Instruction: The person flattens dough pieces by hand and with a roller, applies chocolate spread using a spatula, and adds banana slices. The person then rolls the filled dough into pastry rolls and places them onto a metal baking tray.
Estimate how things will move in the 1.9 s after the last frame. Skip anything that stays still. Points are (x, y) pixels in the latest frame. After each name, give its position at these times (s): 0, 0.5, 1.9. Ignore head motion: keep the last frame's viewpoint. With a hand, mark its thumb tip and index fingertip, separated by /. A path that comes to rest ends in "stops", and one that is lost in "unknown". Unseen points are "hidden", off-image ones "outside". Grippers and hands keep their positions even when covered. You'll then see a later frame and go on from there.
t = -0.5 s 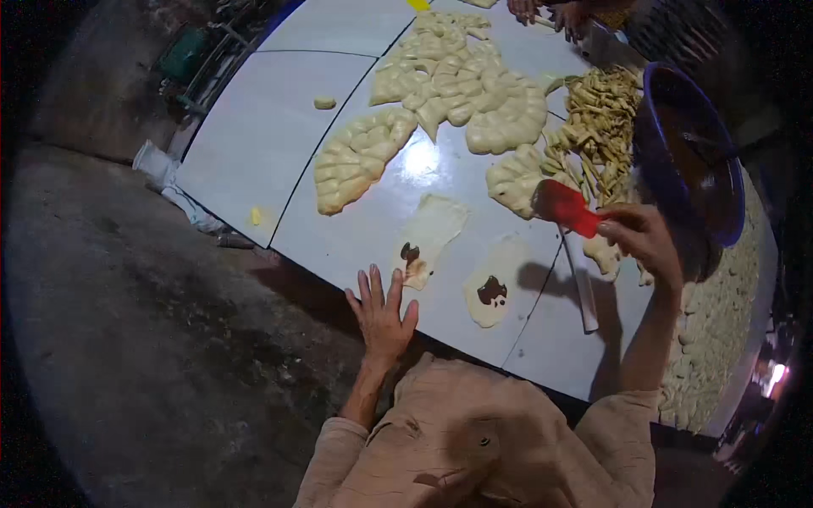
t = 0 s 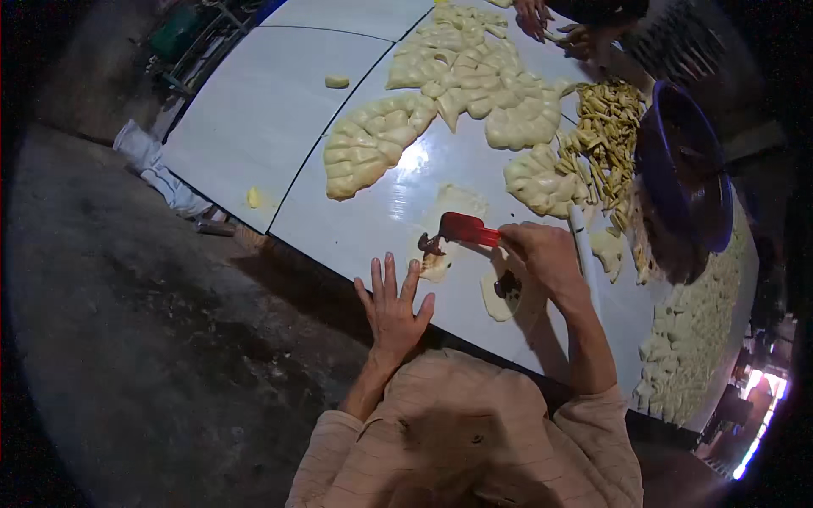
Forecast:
red spatula: (473, 231) (525, 229) (654, 263)
left hand: (430, 295)/(414, 260) (430, 295)/(428, 268) (407, 294)/(412, 273)
right hand: (506, 246)/(503, 234) (544, 245)/(535, 247) (650, 273)/(659, 269)

